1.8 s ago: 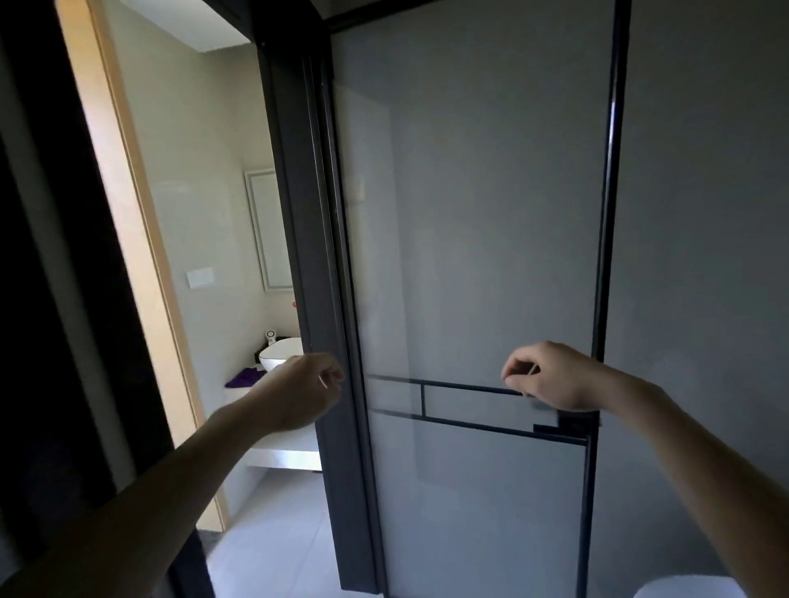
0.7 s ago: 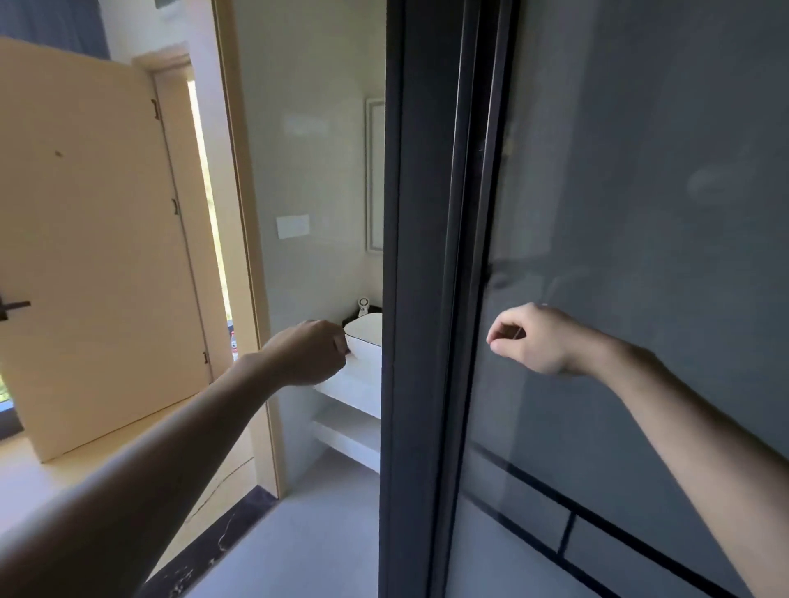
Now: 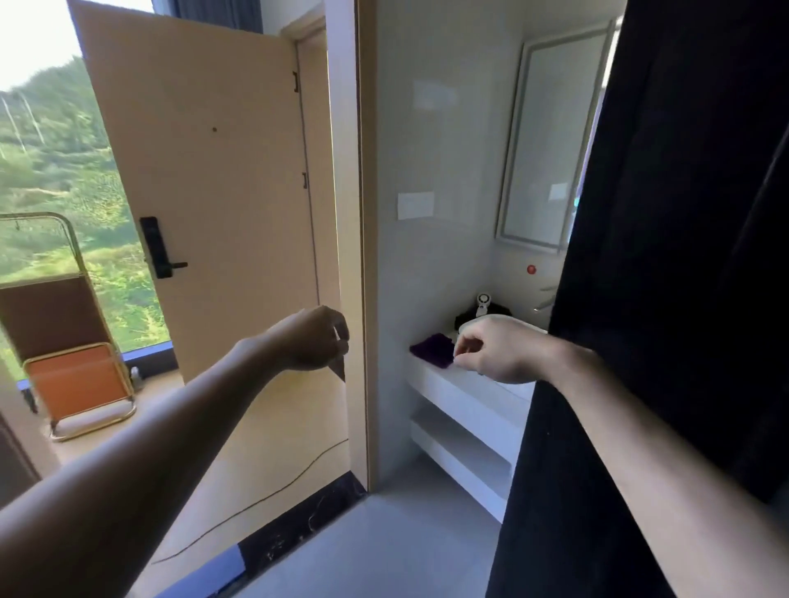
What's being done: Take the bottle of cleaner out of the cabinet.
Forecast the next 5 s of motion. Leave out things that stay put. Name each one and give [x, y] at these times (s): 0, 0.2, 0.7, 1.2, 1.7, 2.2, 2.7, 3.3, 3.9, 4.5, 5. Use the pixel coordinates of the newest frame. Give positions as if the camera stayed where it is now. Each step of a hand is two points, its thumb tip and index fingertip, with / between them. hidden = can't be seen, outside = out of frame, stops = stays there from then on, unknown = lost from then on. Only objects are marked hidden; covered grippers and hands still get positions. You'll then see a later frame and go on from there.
white spray bottle with green trigger: hidden hidden hidden hidden hidden hidden hidden hidden [519, 481] [497, 491] [473, 514]
left hand: [344, 344]/[347, 343] [346, 306]/[350, 306] [350, 304]/[353, 306] [376, 318]/[379, 321] [421, 364]/[426, 368] [443, 397]/[449, 401] [448, 433]/[453, 440] [478, 475]/[488, 475] [519, 491]/[520, 468] [488, 506]/[497, 490] [443, 528]/[459, 524]
right hand: [454, 356]/[458, 364] [415, 324]/[418, 330] [398, 330]/[402, 317] [442, 333]/[452, 331] [477, 392]/[484, 394] [486, 446]/[488, 452] [484, 471]/[485, 474] [498, 496]/[504, 499] [496, 503]/[505, 500] [486, 505]/[494, 504] [479, 496]/[488, 507]

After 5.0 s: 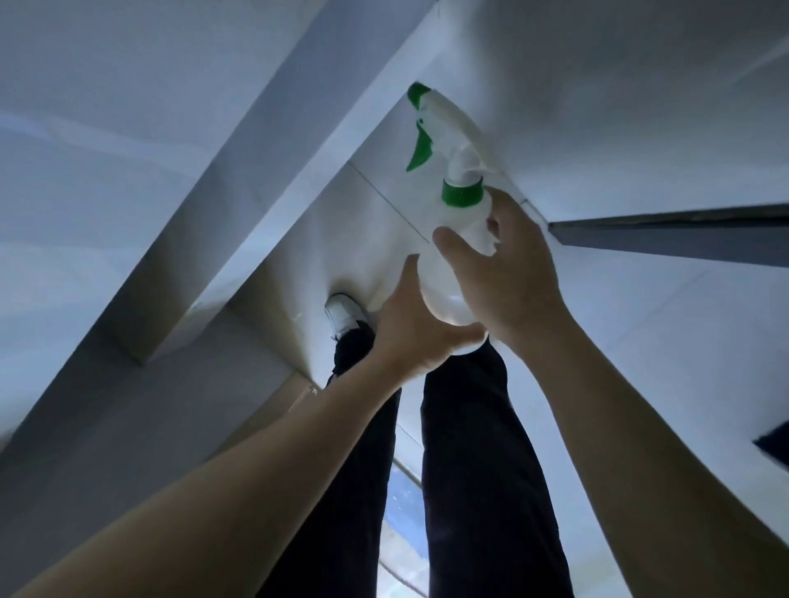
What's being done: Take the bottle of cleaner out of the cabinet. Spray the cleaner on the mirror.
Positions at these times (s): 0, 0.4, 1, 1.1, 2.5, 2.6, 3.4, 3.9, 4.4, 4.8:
white spray bottle with green trigger: [456, 240] [517, 266] hidden hidden hidden hidden hidden hidden hidden hidden
left hand: [490, 323]/[448, 269] [523, 413]/[466, 287] unknown
right hand: [436, 227]/[452, 193] [539, 45]/[530, 54] unknown

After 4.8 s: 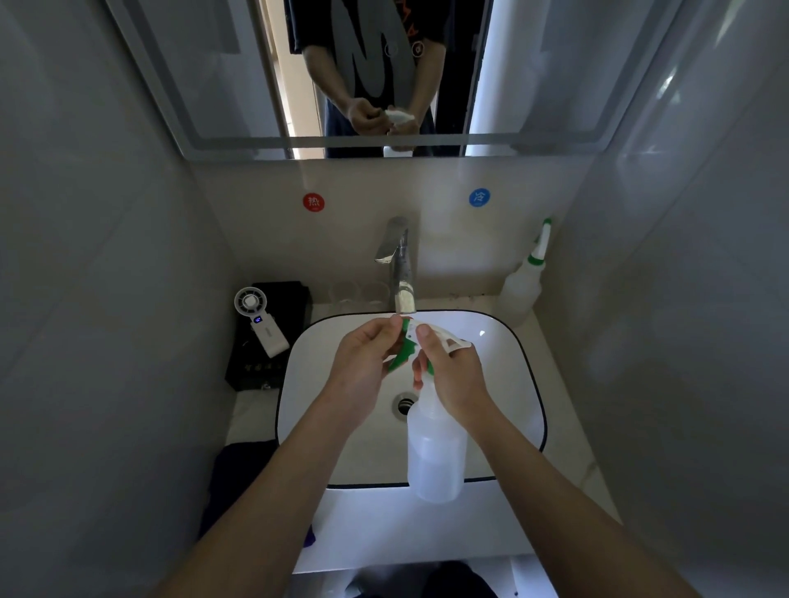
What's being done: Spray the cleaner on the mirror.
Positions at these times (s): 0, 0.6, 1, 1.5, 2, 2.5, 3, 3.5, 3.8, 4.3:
white spray bottle with green trigger: [436, 422] [436, 421] [435, 424] [434, 424] [433, 420] [435, 420] [433, 415] [439, 303] [437, 310] [452, 302]
left hand: [396, 321]/[414, 329] [402, 305]/[409, 334] [407, 307]/[408, 339] [402, 308]/[420, 328] [394, 377]/[426, 339] [450, 439]/[436, 395] [454, 434]/[437, 383] [460, 350]/[430, 290] [465, 349]/[436, 286] [475, 350]/[454, 284]
right hand: [422, 326]/[413, 358] [421, 325]/[413, 356] [424, 326]/[412, 354] [425, 322]/[415, 347] [423, 332]/[419, 331] [424, 325]/[422, 354] [421, 322]/[417, 342] [443, 183]/[429, 194] [421, 166]/[411, 216] [457, 161]/[444, 211]

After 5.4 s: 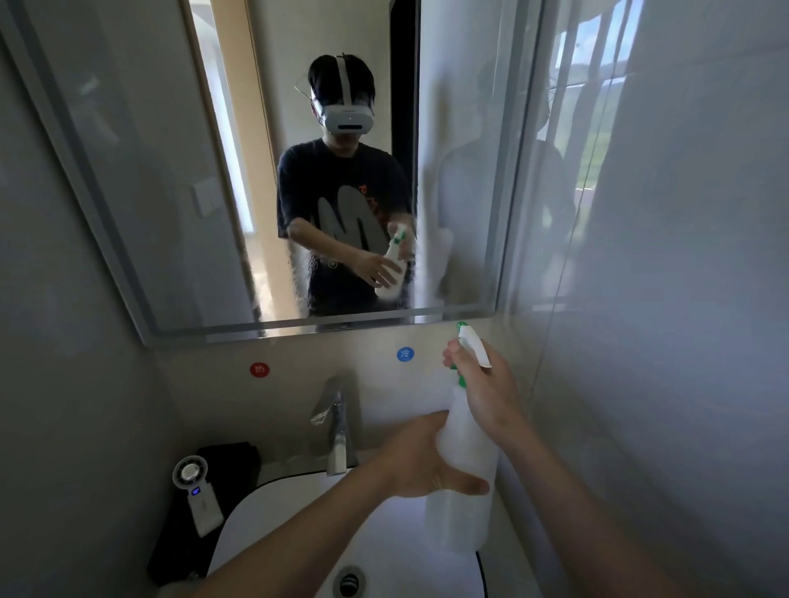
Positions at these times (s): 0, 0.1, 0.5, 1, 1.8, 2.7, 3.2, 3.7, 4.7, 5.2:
white spray bottle with green trigger: [466, 448] [477, 448] [502, 456] [507, 393] [507, 311] [526, 189] [537, 149] [573, 12] [425, 21] [399, 54]
left hand: [483, 486]/[470, 427] [496, 486]/[480, 427] [522, 494]/[502, 430] [533, 433]/[509, 382] [534, 350]/[512, 302] [558, 226]/[534, 176] [571, 184]/[544, 139] [617, 41]/outside [467, 55]/[435, 15] [434, 97]/[404, 49]
right hand: [456, 340]/[451, 361] [477, 330]/[460, 355] [520, 337]/[501, 373] [530, 270]/[503, 306] [534, 168]/[504, 212] outside/[532, 57] outside outside outside outside

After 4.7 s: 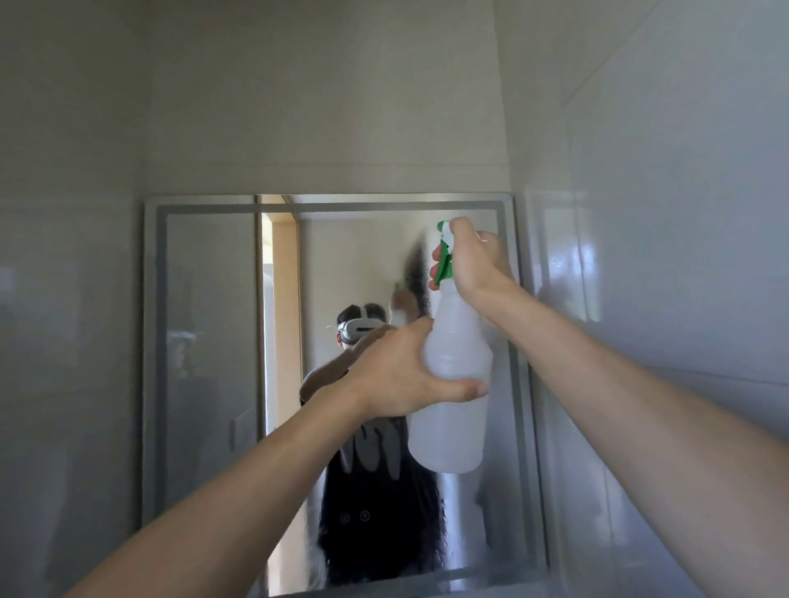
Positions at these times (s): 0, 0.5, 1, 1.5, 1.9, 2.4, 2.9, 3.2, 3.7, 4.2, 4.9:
white spray bottle with green trigger: [452, 360] [436, 380] [427, 454] [440, 505] [453, 564] outside outside outside outside outside outside
left hand: [486, 389]/[457, 349] [466, 413]/[437, 369] [453, 494]/[446, 435] [461, 552]/[456, 499] outside/[469, 539] outside/[471, 571] outside outside outside outside outside
right hand: [447, 227]/[436, 254] [432, 250]/[419, 276] [404, 311]/[396, 349] [413, 346]/[395, 382] [420, 391]/[416, 438] [411, 455]/[416, 477] [402, 487]/[407, 516] [398, 516]/[408, 541] [407, 563]/outside [335, 581]/outside outside

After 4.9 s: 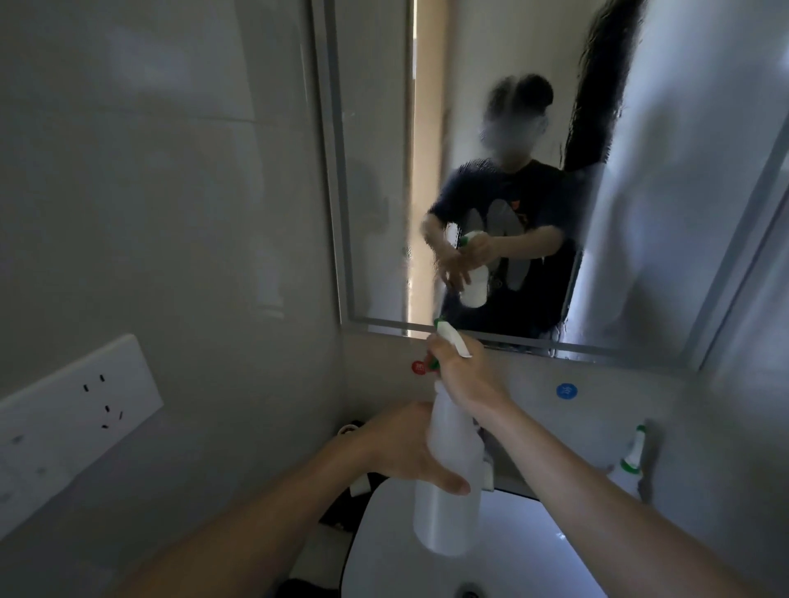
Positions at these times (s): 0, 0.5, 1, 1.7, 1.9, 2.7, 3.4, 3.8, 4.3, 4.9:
white spray bottle with green trigger: [451, 446] [412, 452] [383, 445] [404, 374] [411, 363] [423, 297] [439, 216] [448, 193] [436, 132] [423, 60]
left hand: [467, 486]/[470, 438] [426, 487]/[421, 449] [398, 481]/[394, 443] [425, 415]/[407, 356] [431, 406]/[423, 346] [450, 339]/[436, 278] [456, 257]/[451, 202] [465, 236]/[459, 183] [462, 168]/[455, 109] [451, 91]/[437, 50]
right hand: [435, 337]/[436, 363] [396, 344]/[394, 370] [366, 341]/[363, 370] [394, 264]/[389, 296] [386, 245]/[395, 283] [407, 172]/[411, 203] [423, 61]/[417, 99] [437, 29]/[428, 71] outside outside

